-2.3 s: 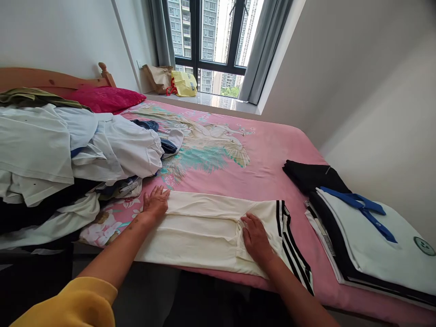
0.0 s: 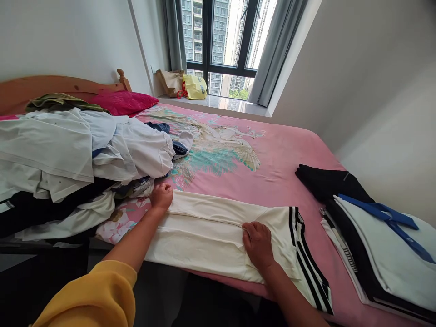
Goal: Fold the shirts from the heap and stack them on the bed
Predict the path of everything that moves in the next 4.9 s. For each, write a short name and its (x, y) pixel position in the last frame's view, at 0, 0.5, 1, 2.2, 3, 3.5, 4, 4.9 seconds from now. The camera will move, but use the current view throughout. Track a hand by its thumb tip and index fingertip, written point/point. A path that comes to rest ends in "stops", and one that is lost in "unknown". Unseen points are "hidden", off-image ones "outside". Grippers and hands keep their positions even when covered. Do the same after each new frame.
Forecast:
cream T-shirt with black trim: (227, 236) (226, 238) (222, 239) (222, 232) (244, 247) (243, 245) (236, 240) (237, 232)
left hand: (174, 190)/(174, 188) (213, 215)/(217, 216) (208, 214)/(210, 216) (242, 262)/(255, 254) (291, 245)/(286, 245) (294, 269)/(290, 251) (263, 263)/(271, 258) (297, 254)/(298, 238)
right hand: (248, 232)/(243, 227) (238, 227)/(233, 223) (232, 225)/(227, 226) (311, 257)/(306, 250) (330, 321)/(316, 309) (315, 250)/(303, 249) (304, 255)/(303, 257) (290, 236)/(280, 223)

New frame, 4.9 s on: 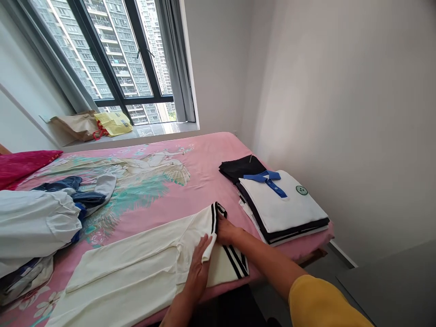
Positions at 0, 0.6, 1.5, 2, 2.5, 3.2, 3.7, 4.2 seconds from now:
cream T-shirt with black trim: (153, 268) (154, 268) (148, 270) (146, 273) (139, 279) (156, 280) (162, 278) (147, 294)
left hand: (209, 253)/(212, 237) (221, 265)/(224, 245) (191, 246)/(191, 232) (195, 272)/(192, 244) (182, 290)/(180, 261) (147, 313)/(150, 284) outside outside
right hand: (212, 238)/(203, 231) (226, 208)/(228, 201) (207, 225)/(211, 211) (213, 244)/(217, 225) (229, 271)/(233, 245) (175, 301)/(177, 274) (174, 306)/(177, 278) outside

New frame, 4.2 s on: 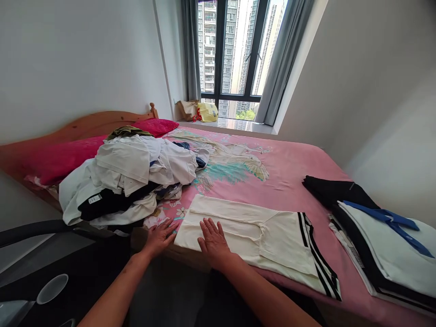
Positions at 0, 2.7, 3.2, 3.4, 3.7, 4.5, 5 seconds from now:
cream T-shirt with black trim: (252, 236) (288, 231) stops
left hand: (173, 234)/(178, 223) (308, 232)/(301, 220) (302, 231)/(298, 221) (285, 233)/(277, 218) (292, 239)/(281, 221) (251, 222)/(252, 215) (257, 234)/(259, 221)

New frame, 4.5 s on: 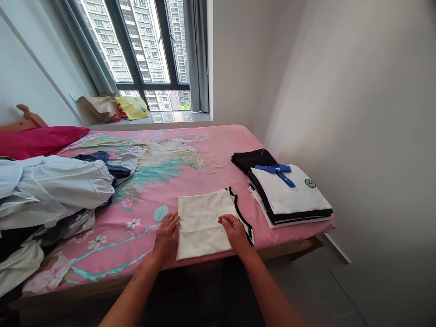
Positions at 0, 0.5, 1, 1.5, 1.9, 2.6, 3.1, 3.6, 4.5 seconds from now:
cream T-shirt with black trim: (209, 223) (208, 220) (208, 223) (212, 221) (207, 224) (207, 225) (204, 227) (206, 222) (190, 206)
left hand: (177, 224)/(181, 216) (186, 232)/(188, 218) (187, 234)/(187, 219) (187, 225)/(190, 212) (189, 223)/(189, 213) (174, 207)/(171, 201) (180, 251)/(173, 255) (179, 253)/(183, 247) (165, 235)/(172, 232)
right hand: (223, 219)/(220, 219) (194, 230)/(191, 225) (219, 218)/(224, 206) (186, 222)/(185, 210) (219, 199)/(226, 190) (220, 201)/(222, 192) (188, 206)/(183, 200) (189, 197)/(185, 197) (220, 211)/(215, 212)

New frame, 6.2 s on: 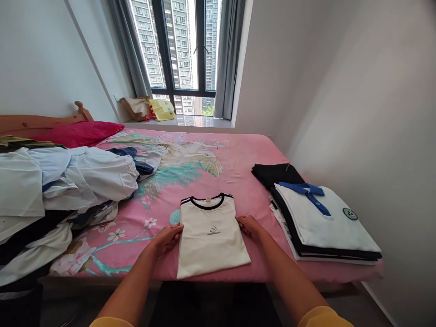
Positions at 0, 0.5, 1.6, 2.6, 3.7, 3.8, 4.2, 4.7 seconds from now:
left hand: (185, 224)/(177, 233) (183, 222)/(176, 233) (184, 231)/(175, 238) (183, 232)/(175, 242) (183, 213)/(176, 224) (184, 212)/(177, 222) (182, 206)/(176, 214) (183, 204)/(177, 211)
right hand: (235, 216)/(242, 222) (236, 212)/(241, 220) (233, 222)/(241, 225) (235, 223)/(241, 228) (231, 207)/(236, 212) (230, 206)/(235, 211) (232, 201)/(236, 206) (234, 199)/(237, 205)

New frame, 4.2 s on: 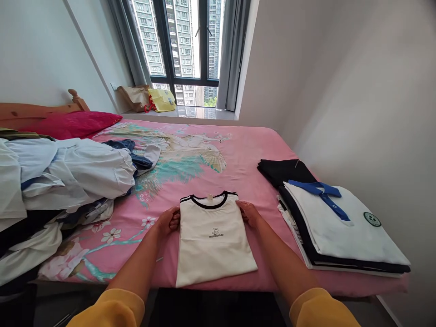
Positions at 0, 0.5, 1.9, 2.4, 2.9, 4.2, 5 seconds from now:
left hand: (182, 205)/(175, 214) (182, 203)/(177, 211) (181, 198)/(177, 205) (180, 201)/(176, 206) (180, 200)/(176, 207) (179, 210)/(173, 217) (182, 219)/(174, 228)
right hand: (236, 201)/(241, 207) (238, 198)/(241, 205) (236, 193)/(242, 200) (236, 193)/(241, 198) (234, 192)/(241, 198) (236, 202)/(242, 208) (238, 214)/(245, 218)

